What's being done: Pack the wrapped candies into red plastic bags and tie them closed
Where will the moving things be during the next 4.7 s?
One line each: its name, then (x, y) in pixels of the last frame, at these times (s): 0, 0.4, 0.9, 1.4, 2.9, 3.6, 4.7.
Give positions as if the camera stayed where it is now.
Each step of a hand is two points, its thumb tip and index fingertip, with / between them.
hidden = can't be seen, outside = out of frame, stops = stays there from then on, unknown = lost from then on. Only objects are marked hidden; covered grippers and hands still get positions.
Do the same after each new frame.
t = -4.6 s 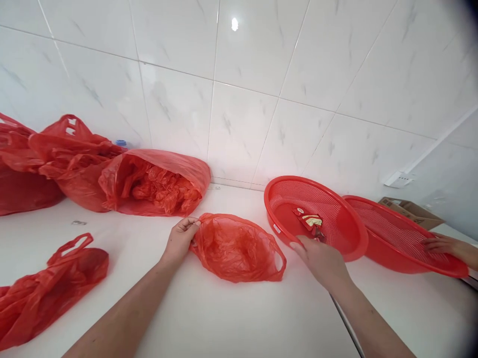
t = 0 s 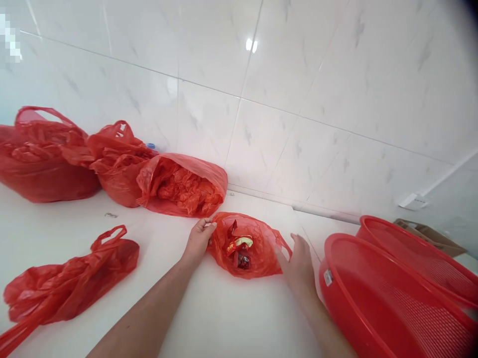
red plastic bag: (243, 246) (250, 242) (267, 231) (253, 242) (255, 264) (250, 266) (254, 266)
left hand: (217, 224)/(216, 224) (233, 216)/(230, 209) (246, 168)/(238, 150) (250, 240)/(241, 217) (263, 248)/(259, 227) (243, 233)/(249, 232) (252, 237)/(255, 240)
right hand: (279, 249)/(289, 236) (284, 230)/(281, 235) (336, 198)/(326, 201) (265, 235)/(268, 217) (255, 230)/(252, 232) (252, 247)/(255, 236) (271, 236)/(272, 232)

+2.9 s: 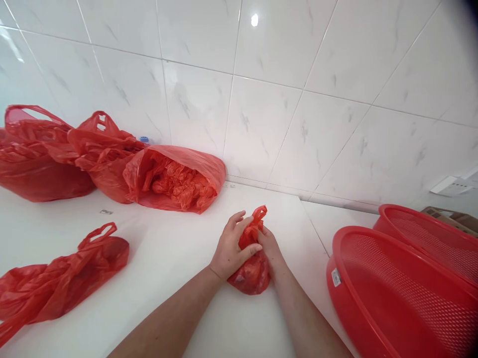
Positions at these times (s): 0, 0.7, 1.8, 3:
red plastic bag: (250, 263) (246, 264) (252, 264) (258, 247)
left hand: (258, 245)/(255, 222) (237, 228)/(244, 227) (247, 233)/(252, 236) (255, 241)/(252, 224)
right hand: (251, 225)/(249, 227) (247, 244)/(251, 232) (270, 231)/(273, 227) (290, 234)/(285, 225)

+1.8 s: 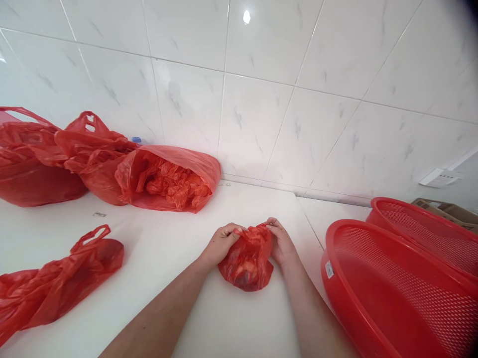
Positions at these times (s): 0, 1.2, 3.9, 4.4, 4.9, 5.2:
red plastic bag: (247, 260) (254, 243) (144, 247) stops
left hand: (242, 230)/(247, 233) (250, 238)/(248, 221) unknown
right hand: (266, 227)/(268, 223) (285, 230)/(280, 221) (277, 230)/(271, 226) stops

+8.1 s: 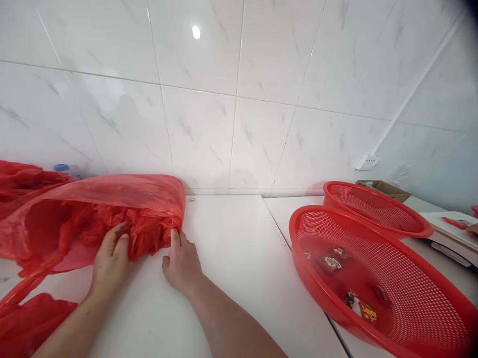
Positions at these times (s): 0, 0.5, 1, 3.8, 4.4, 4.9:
red plastic bag: hidden (139, 233) (150, 233) hidden (249, 223) (225, 245)
crumpled red plastic bag: hidden hidden hidden (144, 224) (189, 211) (192, 210)
left hand: (126, 236)/(126, 224) (124, 239)/(121, 236) (133, 267)/(144, 265) (182, 256)/(179, 241) (180, 224)/(173, 215) (221, 241)/(212, 223)
right hand: (164, 260)/(170, 228) (174, 250)/(181, 225) (176, 245)/(183, 226) unknown

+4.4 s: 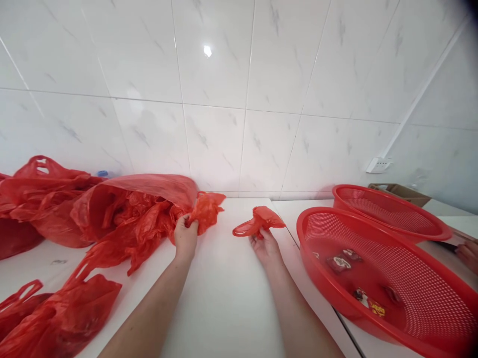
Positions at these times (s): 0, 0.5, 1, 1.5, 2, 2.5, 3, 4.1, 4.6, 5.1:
red plastic bag: (260, 221) (238, 239) (228, 239) (232, 241) (241, 255) (233, 257) (229, 242) (237, 244) (248, 263) (240, 257)
left hand: (199, 220)/(193, 212) (235, 235)/(227, 220) (191, 226)/(195, 224) (198, 236)/(200, 231) (197, 245)/(190, 232) (201, 238)/(199, 242) (234, 259)/(225, 236) (207, 249)/(209, 247) (205, 239)/(204, 245) (251, 284)/(262, 292)
right hand: (259, 226)/(261, 223) (244, 239)/(246, 227) (262, 234)/(262, 229) (263, 244)/(253, 239) (274, 240)/(277, 248) (280, 238)/(274, 239) (262, 243)/(253, 243) (270, 244)/(269, 237) unknown

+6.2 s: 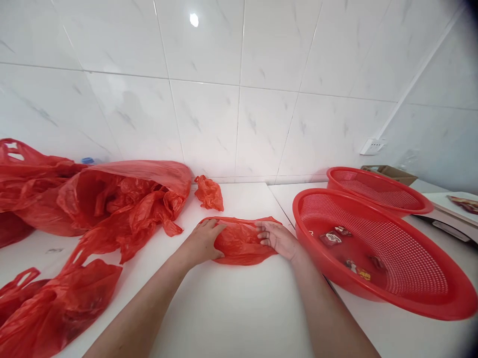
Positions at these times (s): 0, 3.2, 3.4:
handful of wrapped candies: (334, 237) (329, 203) (276, 205)
left hand: (220, 253)/(227, 228) (211, 227)/(205, 214) (210, 227)/(205, 214)
right hand: (265, 223)/(259, 225) (328, 208)/(326, 207) (280, 206)/(276, 207)

